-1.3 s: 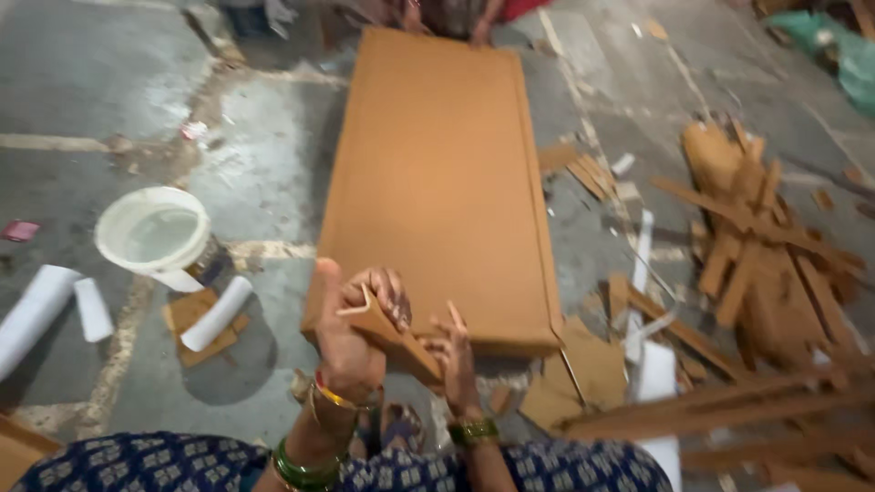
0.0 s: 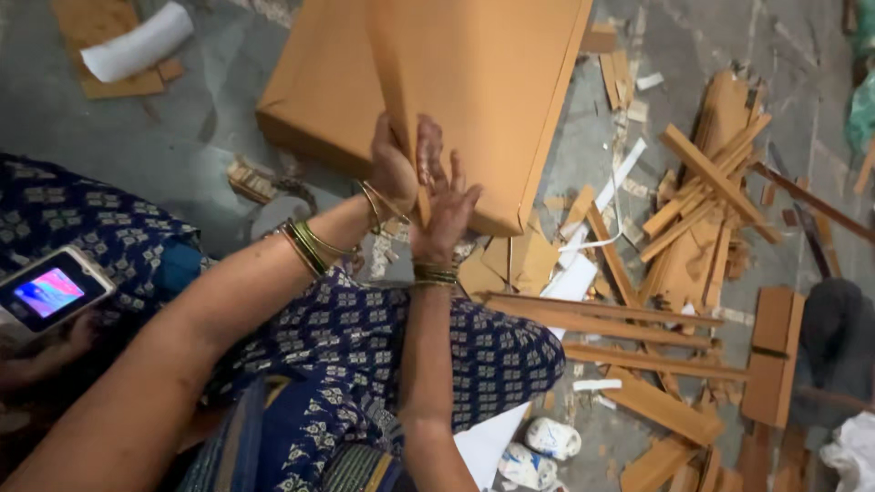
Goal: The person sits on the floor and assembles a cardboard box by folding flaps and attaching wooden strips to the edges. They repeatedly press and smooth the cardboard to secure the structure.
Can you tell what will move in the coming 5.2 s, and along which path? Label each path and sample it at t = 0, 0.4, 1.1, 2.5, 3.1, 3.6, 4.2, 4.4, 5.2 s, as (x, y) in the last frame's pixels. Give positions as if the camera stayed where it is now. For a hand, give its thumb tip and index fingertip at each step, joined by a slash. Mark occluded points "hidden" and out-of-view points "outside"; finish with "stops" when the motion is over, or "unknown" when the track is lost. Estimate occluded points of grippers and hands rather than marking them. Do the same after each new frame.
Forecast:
brown cardboard angle strip: (396, 89) (451, 95) (519, 229) (476, 140) (387, 118) (398, 124) (434, 89) (465, 118) (422, 108)
left hand: (392, 110)/(417, 151) (448, 183)/(447, 189) (440, 241)/(433, 246) (459, 120)/(465, 139) (338, 50)/(387, 90) outside/(361, 8) (415, 68)/(460, 112) (454, 114)/(481, 167) (400, 107)/(435, 139)
right hand: (485, 184)/(453, 150) (482, 202)/(460, 163) (513, 259)/(492, 222) (480, 211)/(488, 187) (452, 205)/(479, 185) (449, 217)/(482, 183) (466, 211)/(466, 181) (470, 197)/(447, 173) (446, 188)/(442, 175)

